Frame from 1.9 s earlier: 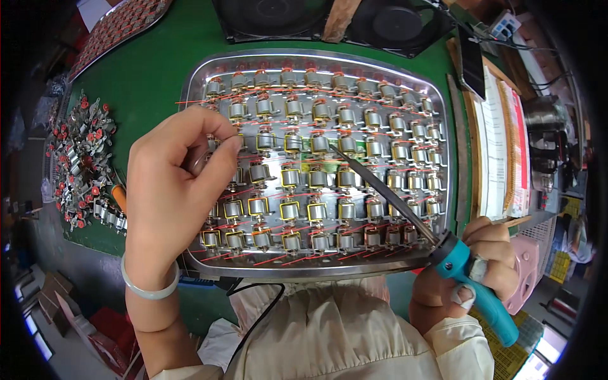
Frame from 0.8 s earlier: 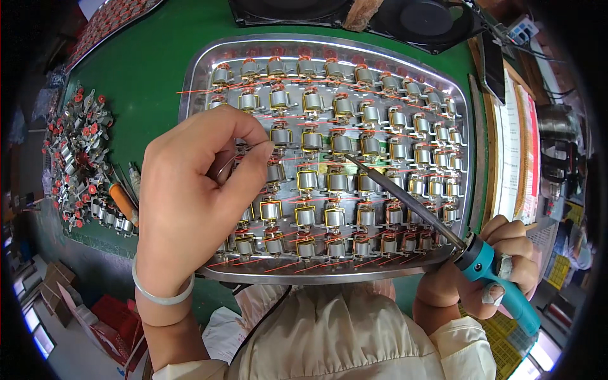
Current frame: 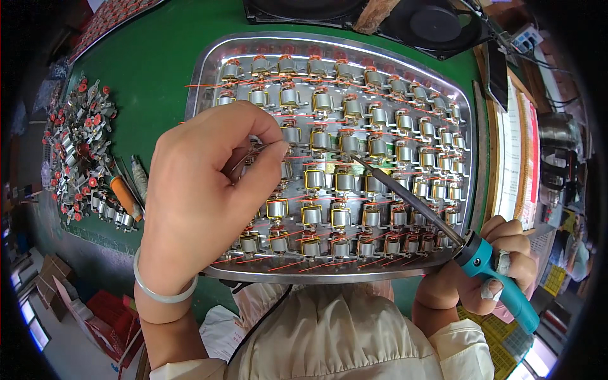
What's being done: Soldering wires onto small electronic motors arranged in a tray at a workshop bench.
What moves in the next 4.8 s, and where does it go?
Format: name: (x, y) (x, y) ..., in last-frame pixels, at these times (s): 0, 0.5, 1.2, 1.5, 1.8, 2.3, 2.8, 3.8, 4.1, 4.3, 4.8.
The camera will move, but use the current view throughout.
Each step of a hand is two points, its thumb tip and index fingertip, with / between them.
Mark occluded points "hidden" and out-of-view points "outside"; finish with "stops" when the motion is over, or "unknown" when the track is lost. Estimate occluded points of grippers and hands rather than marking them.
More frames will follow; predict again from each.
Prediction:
teal-handled soldering iron: (462, 243) (473, 248) (450, 238) (447, 236) (462, 242) (467, 239) (453, 237) (435, 233) (429, 231) stops
thin silver solder wire: (284, 142) (261, 137) (254, 140) (252, 142) (220, 133) (244, 139) (254, 143) (221, 136) (220, 137) (220, 138) (224, 141)
left hand: (271, 152)/(263, 146) (247, 147)/(237, 144) (240, 150)/(232, 145) (237, 151)/(229, 146) (207, 144)/(200, 144) (233, 147)/(224, 142) (247, 152)/(238, 146) (210, 149)/(204, 144) (210, 150)/(203, 145) (208, 149)/(202, 145) (212, 152)/(206, 149)
right hand: (491, 291)/(497, 265) (507, 293)/(508, 268) (491, 286)/(493, 250) (488, 280)/(494, 253) (503, 293)/(498, 264) (510, 282)/(509, 255) (498, 281)/(501, 249) (481, 284)/(487, 244) (475, 283)/(482, 243) stops

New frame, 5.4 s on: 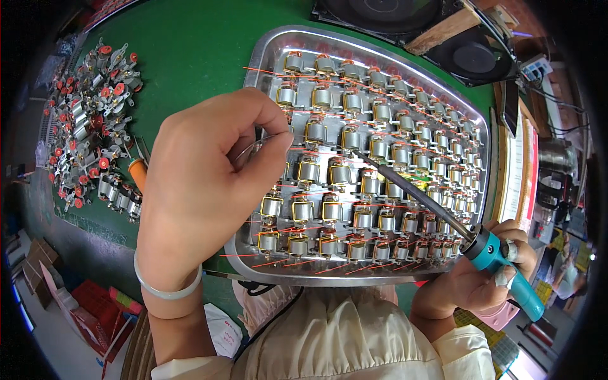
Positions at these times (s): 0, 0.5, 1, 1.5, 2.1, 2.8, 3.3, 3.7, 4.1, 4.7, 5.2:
teal-handled soldering iron: (469, 238) (469, 238) (469, 237) (483, 239) (474, 217) (463, 210) (467, 212) (465, 211) (472, 213) (499, 196) (500, 194)
thin silver solder wire: (290, 132) (290, 132) (293, 136) (266, 120) (244, 126) (254, 130) (246, 125) (254, 130) (242, 122) stops
left hand: (274, 143)/(266, 137) (274, 145)/(267, 138) (278, 144)/(272, 140) (250, 134)/(243, 130) (230, 138)/(220, 137) (241, 141)/(233, 135) (232, 138)/(225, 134) (238, 139)/(232, 135) (231, 133)/(222, 131) (232, 136)/(223, 134) (233, 135)/(225, 129)
right hand: (508, 275)/(506, 247) (505, 277)/(504, 248) (509, 271)/(508, 247) (522, 276)/(519, 244) (522, 247)/(514, 223) (513, 239)/(504, 213) (512, 243)/(505, 218) (513, 244)/(506, 219) (517, 243)/(509, 216) (535, 211)/(523, 198) (534, 210)/(523, 197)

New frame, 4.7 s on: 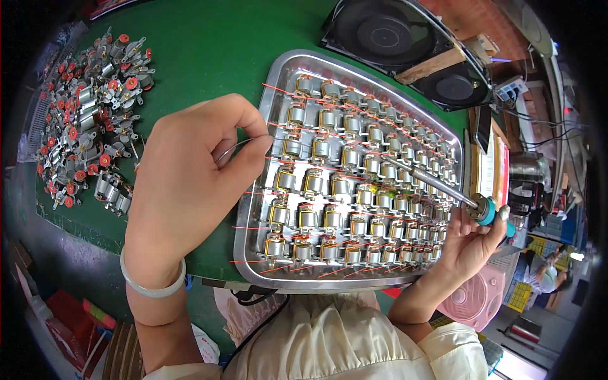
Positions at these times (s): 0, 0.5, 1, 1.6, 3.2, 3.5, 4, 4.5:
teal-handled soldering iron: (473, 204) (474, 202) (452, 212) (443, 207) (447, 208) (447, 212) (441, 213) (440, 212)
right hand: (506, 214)/(494, 204) (505, 213)/(494, 203) (495, 224)/(485, 209) (485, 218)/(474, 204) (489, 221)/(478, 204) (491, 223)/(480, 206) (483, 226)/(475, 207) (482, 224)/(474, 206)

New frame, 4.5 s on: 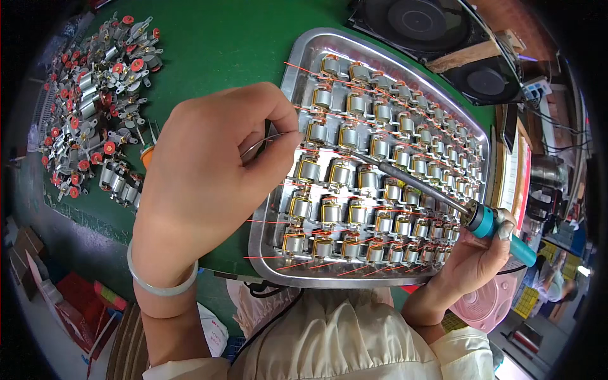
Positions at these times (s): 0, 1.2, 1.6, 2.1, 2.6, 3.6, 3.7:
teal-handled soldering iron: (466, 213) (454, 214) (452, 213) (456, 215) (450, 213) (457, 219) (457, 219)
thin silver solder wire: (298, 132) (264, 124) (265, 126) (261, 119) (262, 121) (251, 125) (251, 125)
left hand: (286, 139)/(279, 131) (249, 134)/(241, 127) (250, 135)/(242, 128) (242, 131)/(235, 124) (245, 132)/(238, 125) (236, 133)/(227, 130) (236, 133)/(226, 130)
right hand: (507, 231)/(500, 210) (499, 234)/(492, 214) (496, 235)/(489, 213) (501, 239)/(495, 213) (495, 239)/(487, 215) (502, 245)/(494, 219) (503, 246)/(494, 220)

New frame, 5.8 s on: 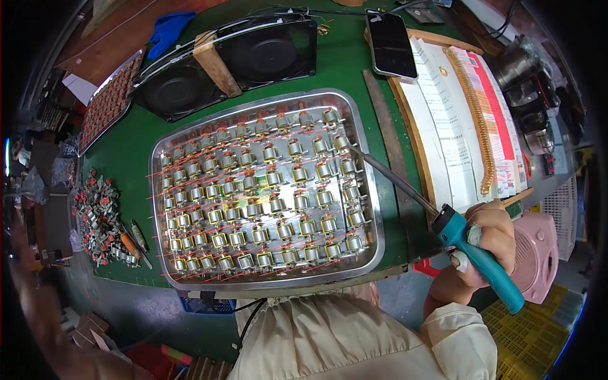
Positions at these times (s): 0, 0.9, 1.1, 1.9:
teal-handled soldering iron: (437, 215) (449, 210) (446, 210) (438, 207)
right hand: (450, 262)/(476, 238) (469, 243)/(480, 223) (469, 243)/(479, 223) (448, 249)/(468, 222)

